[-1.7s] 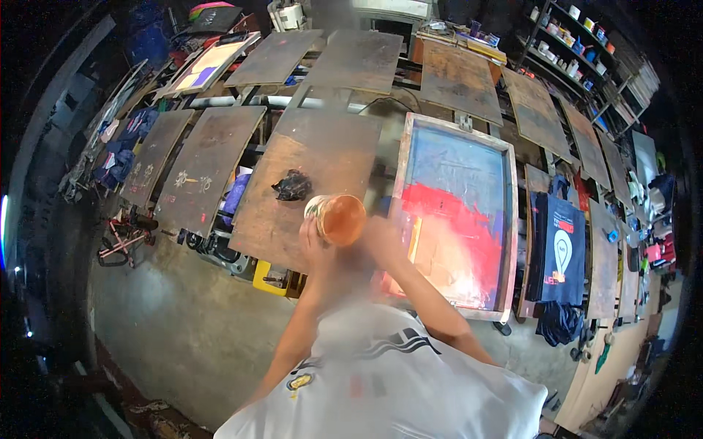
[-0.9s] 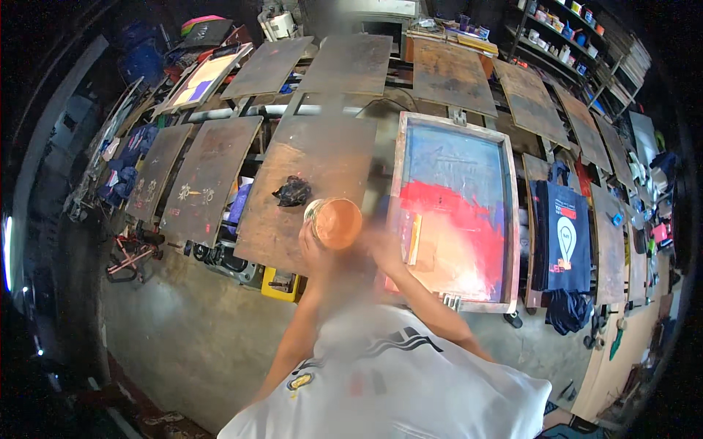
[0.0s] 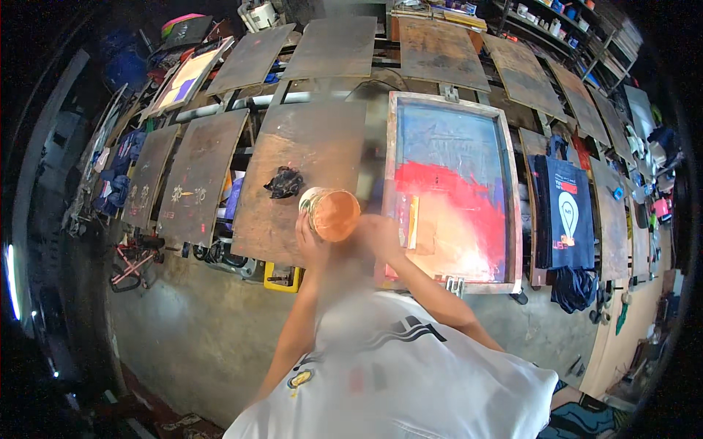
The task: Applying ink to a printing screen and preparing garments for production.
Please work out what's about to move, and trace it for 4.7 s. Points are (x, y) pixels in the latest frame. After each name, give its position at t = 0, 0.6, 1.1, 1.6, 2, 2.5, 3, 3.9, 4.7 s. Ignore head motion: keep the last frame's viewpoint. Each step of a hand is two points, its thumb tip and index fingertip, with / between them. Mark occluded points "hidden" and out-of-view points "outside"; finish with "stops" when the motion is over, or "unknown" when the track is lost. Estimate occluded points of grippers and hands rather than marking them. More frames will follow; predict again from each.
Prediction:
ink-coated spatula: (346, 214) (344, 214) (352, 204) (357, 199) (359, 207) (357, 212) (365, 217) stops
left hand: (329, 227)/(306, 213) (329, 225)/(299, 210) (326, 227)/(296, 208) (327, 227)/(302, 208) (329, 228)/(304, 208) (330, 229)/(307, 209) (332, 226)/(312, 206) (336, 229)/(320, 209) (331, 228)/(321, 209)
right hand: (362, 220)/(360, 219) (373, 217)/(367, 217) (391, 206)/(383, 206) (402, 198)/(393, 198) (399, 204)/(391, 206) (393, 208)/(387, 209) (385, 212)/(382, 213) (384, 216)/(389, 220) (384, 221)/(383, 215)

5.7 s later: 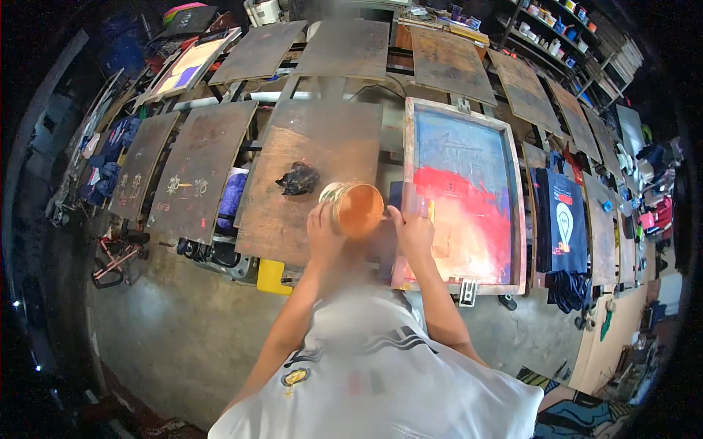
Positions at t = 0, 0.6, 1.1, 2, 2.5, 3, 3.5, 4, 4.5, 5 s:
tub of orange ink: (354, 209) (351, 204) (351, 198) (335, 188) stops
ink-coated spatula: (382, 217) (384, 210) (385, 202) (405, 186) (450, 184) (488, 199) (486, 222) (465, 259) (459, 259) (455, 265)
left hand: (345, 227)/(331, 203) (348, 225)/(329, 199) (349, 220)/(325, 195) (321, 217)/(303, 200) (455, 437)/(451, 385) (564, 431)/(582, 410) (385, 237)/(375, 234) (402, 249)/(386, 235) (404, 236)/(388, 227) (404, 236)/(388, 229)
right hand: (389, 211)/(403, 225) (390, 222)/(391, 216) (402, 206)/(403, 199) (430, 200)/(424, 210) (463, 209)/(459, 224) (498, 226)/(495, 244) (499, 252)/(495, 264) (487, 268)/(486, 270) (475, 264)/(473, 263) (471, 266)/(470, 268)

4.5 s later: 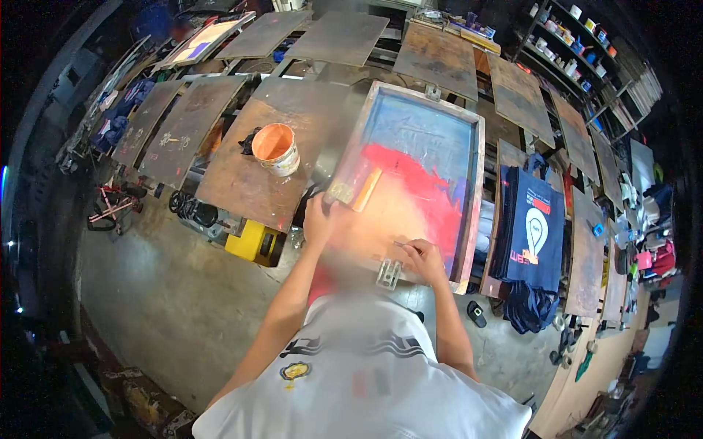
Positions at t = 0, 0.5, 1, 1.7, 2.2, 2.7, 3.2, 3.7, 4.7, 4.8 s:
ink-coated spatula: (390, 238) (387, 244) (401, 246) (406, 243) (404, 242) (403, 232) (347, 166) (262, 125) (266, 143) (261, 133)
left hand: (337, 204)/(324, 194) (336, 204)/(323, 195) (336, 205)/(323, 195) (335, 205)/(323, 194) (335, 205)/(324, 196) (337, 205)/(324, 195) (332, 213)/(329, 203) (302, 196)/(304, 189) (286, 187)/(284, 178) (283, 187)/(283, 178)
right hand: (406, 247)/(408, 247) (405, 250)/(405, 253) (420, 253)/(423, 253) (423, 250)/(427, 244) (424, 251)/(427, 245) (437, 245)/(430, 252) (391, 180)/(382, 187) (290, 122)/(297, 124) (284, 142)/(286, 143) (283, 127)/(288, 131)

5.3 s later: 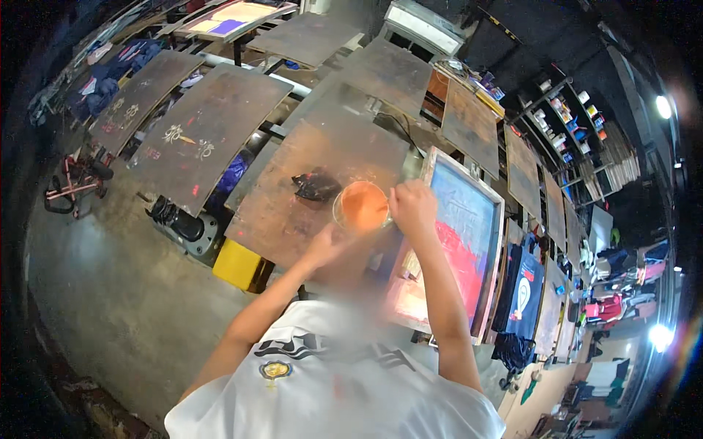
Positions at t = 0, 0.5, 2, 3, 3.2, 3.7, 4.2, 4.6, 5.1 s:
ink-coated spatula: (383, 209) hidden hidden (418, 220) (418, 220) (381, 205) (351, 193) stops
wooden squeegee: (412, 267) (412, 267) (412, 267) (454, 269) (463, 269) (458, 275) (442, 271) (447, 273) (445, 284)
left hand: (347, 242)/(342, 229) (356, 245)/(347, 228) (352, 253)/(344, 235) (439, 285)/(434, 274) (449, 297)/(450, 287) (401, 192)/(398, 183) (346, 175)/(348, 172) (352, 180)/(351, 175) (353, 183)/(354, 178)
right hand: (392, 191)/(399, 197) (385, 205)/(394, 207) (369, 185)/(375, 189) (443, 301)/(441, 295) (456, 282)/(448, 276) (454, 284)/(453, 276) (437, 276)/(436, 272) (440, 276)/(442, 273) (439, 287)/(440, 285)

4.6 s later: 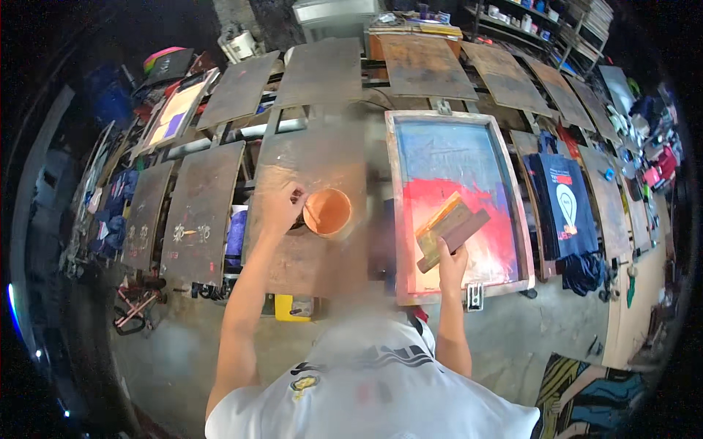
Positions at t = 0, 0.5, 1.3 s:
wooden squeegee: (450, 230) (455, 241) (456, 274)
left hand: (306, 196)/(303, 193) (306, 200)/(305, 194) (411, 270)/(409, 264)
right hand: (441, 239)/(444, 234) (445, 250)/(449, 246) (474, 280)/(470, 271)

